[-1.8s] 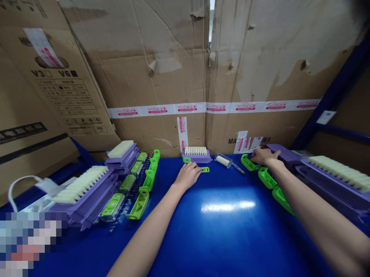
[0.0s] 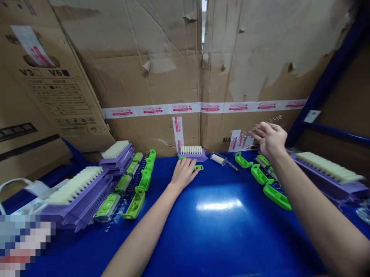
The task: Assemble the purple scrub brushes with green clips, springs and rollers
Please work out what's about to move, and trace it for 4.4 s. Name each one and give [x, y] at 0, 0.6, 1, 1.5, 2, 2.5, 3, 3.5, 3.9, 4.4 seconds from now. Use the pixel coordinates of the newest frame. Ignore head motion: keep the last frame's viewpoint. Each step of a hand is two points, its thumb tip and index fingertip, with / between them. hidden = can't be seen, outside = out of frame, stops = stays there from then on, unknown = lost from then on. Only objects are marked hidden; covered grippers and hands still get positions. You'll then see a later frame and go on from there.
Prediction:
metal coil spring: [252, 142] [204, 158] [205, 158] [206, 158] [205, 160] [206, 161] [206, 163] [207, 165] stops
metal coil spring: [272, 122] [217, 157] [218, 158] [218, 156] [218, 159] [217, 161] [216, 163] [216, 165] stops
right hand: [260, 124]/[266, 124] [217, 150]/[219, 149] [218, 151]/[222, 148] [219, 150]/[224, 145] [216, 150]/[221, 152] [216, 153]/[214, 157] [214, 152]/[213, 158] [209, 160]/[212, 163] [211, 158]/[210, 160] [210, 160]/[211, 158]

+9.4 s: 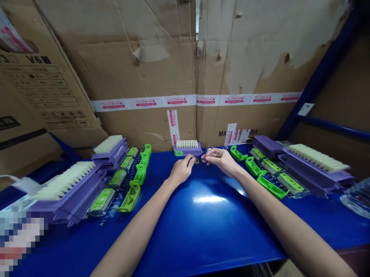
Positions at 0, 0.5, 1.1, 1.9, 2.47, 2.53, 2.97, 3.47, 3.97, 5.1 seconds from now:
metal coil spring: [198, 160] [197, 160] [200, 162] [199, 160] [198, 160] [197, 160] [192, 161] [192, 161] [191, 162] [186, 167]
left hand: [194, 159]/[195, 160] [197, 165]/[198, 165] [200, 167]/[197, 166] [197, 162]/[197, 159] [198, 164]/[200, 161] [196, 162]/[198, 160] [194, 161]/[196, 162] [191, 158]/[193, 160] [199, 162]/[196, 165] [194, 163]/[194, 167]

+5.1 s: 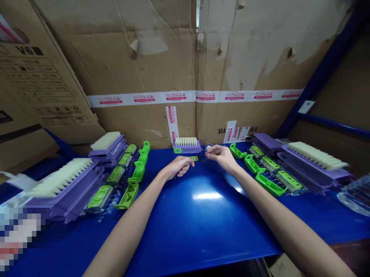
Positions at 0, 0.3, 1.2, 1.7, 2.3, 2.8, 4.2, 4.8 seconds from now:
metal coil spring: [185, 164] [187, 159] [176, 152] hidden hidden hidden [194, 160] [196, 162]
metal coil spring: [214, 152] [216, 151] [216, 152] [210, 151] [231, 144] [248, 139] hidden hidden
left hand: [193, 160]/[193, 164] [193, 151]/[195, 159] [182, 149]/[180, 146] [196, 162]/[197, 156] [189, 159]/[190, 155] [190, 162]/[190, 158] [200, 162]/[198, 162] [200, 165]/[199, 162]

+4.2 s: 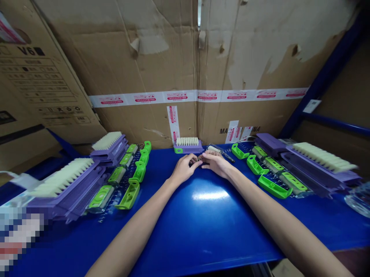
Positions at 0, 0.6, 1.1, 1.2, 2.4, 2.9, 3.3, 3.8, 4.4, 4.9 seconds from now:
metal coil spring: [195, 161] [198, 162] [198, 161] [198, 161] [211, 159] [209, 159] [211, 158] [209, 158] stops
left hand: [201, 162]/[200, 162] [201, 165]/[200, 162] [200, 162]/[200, 163] [200, 161]/[200, 163] [194, 159]/[195, 161] [194, 157]/[195, 159] [187, 159]/[188, 156] [190, 161]/[194, 154] [198, 158]/[198, 153] [199, 157]/[191, 153]
right hand: [203, 154]/[206, 155] [202, 155]/[205, 156] [201, 156]/[204, 156] [200, 158]/[204, 156] [197, 163]/[197, 158] [198, 161]/[196, 159] [198, 161]/[197, 159] [198, 162]/[197, 161] [198, 162]/[195, 160] [198, 161]/[197, 163]

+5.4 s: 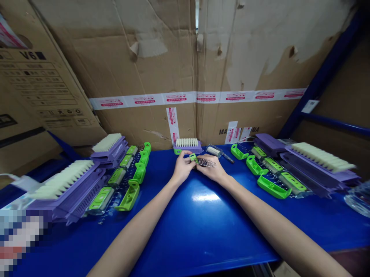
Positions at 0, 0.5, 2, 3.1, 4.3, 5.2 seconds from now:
metal coil spring: [206, 162] [207, 159] [208, 163] [208, 161] [200, 157] [205, 160]
left hand: [197, 161]/[191, 155] [199, 161]/[192, 154] [200, 163]/[197, 155] [200, 165]/[199, 155] [198, 165]/[197, 156] [199, 169]/[197, 154]

